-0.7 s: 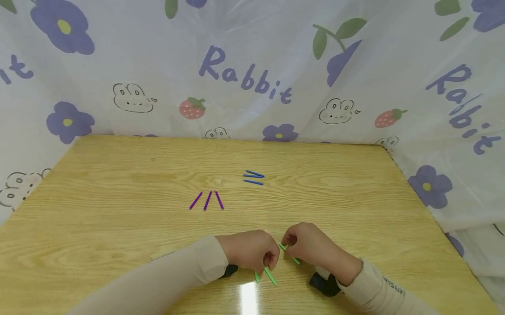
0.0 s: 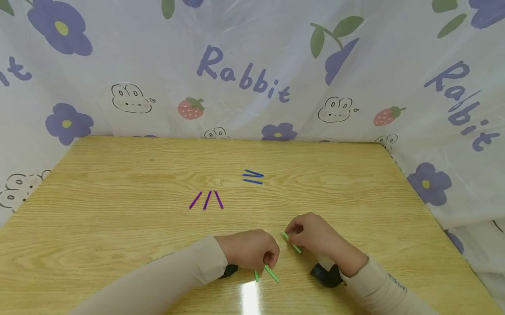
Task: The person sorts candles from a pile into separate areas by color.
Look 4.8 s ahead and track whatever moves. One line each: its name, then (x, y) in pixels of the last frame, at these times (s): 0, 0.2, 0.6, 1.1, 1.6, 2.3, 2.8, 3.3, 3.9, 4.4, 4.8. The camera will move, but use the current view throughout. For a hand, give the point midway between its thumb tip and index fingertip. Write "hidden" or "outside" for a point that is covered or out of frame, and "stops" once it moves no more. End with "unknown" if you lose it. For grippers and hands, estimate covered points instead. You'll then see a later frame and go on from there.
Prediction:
green candle: (292, 242) (294, 236) (300, 225) (310, 211) (315, 209) (317, 207) (318, 202) stops
right hand: (281, 235) (284, 229) (290, 217) (299, 205) (305, 203) (307, 201) (308, 197) stops

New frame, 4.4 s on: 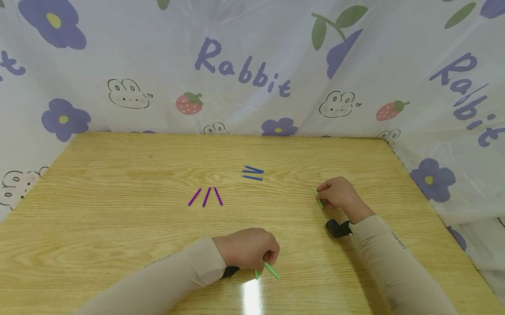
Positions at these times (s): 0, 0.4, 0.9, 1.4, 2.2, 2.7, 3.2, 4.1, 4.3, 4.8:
green candle: (271, 270) (273, 265) (277, 255) (281, 243) (283, 218) (287, 210) (294, 200) (297, 186) (297, 185) (303, 184)
left hand: (255, 264) (256, 261) (260, 252) (265, 240) (270, 220) (276, 212) (283, 203) (287, 188) (288, 187) (293, 189)

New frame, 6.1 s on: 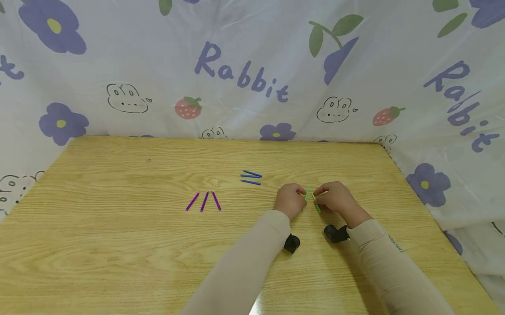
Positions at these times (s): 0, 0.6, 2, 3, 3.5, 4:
left hand: (298, 197) (297, 199) (295, 186) (273, 195) (262, 215) (255, 235)

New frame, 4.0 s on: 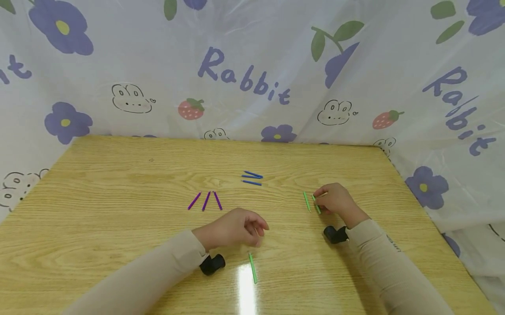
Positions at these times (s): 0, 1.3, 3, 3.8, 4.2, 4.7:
green candle: (253, 267) (253, 267) (257, 269) (262, 257) (265, 246) (267, 228)
left hand: (256, 235) (243, 258) (240, 261) (245, 253) (248, 244) (253, 229)

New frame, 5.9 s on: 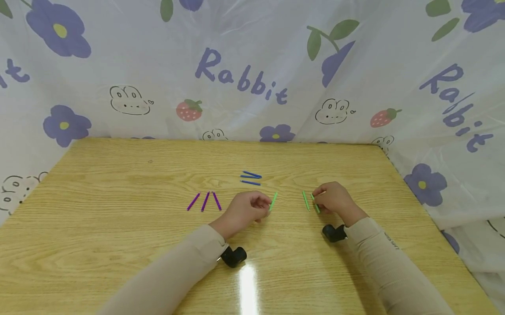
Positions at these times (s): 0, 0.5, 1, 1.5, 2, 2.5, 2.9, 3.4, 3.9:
green candle: (273, 202) (279, 191) (288, 185) (294, 185) (299, 189) (301, 193) (301, 196) (302, 197) hidden
left hand: (264, 206) (270, 197) (278, 191) (285, 191) (289, 196) (291, 199) stops

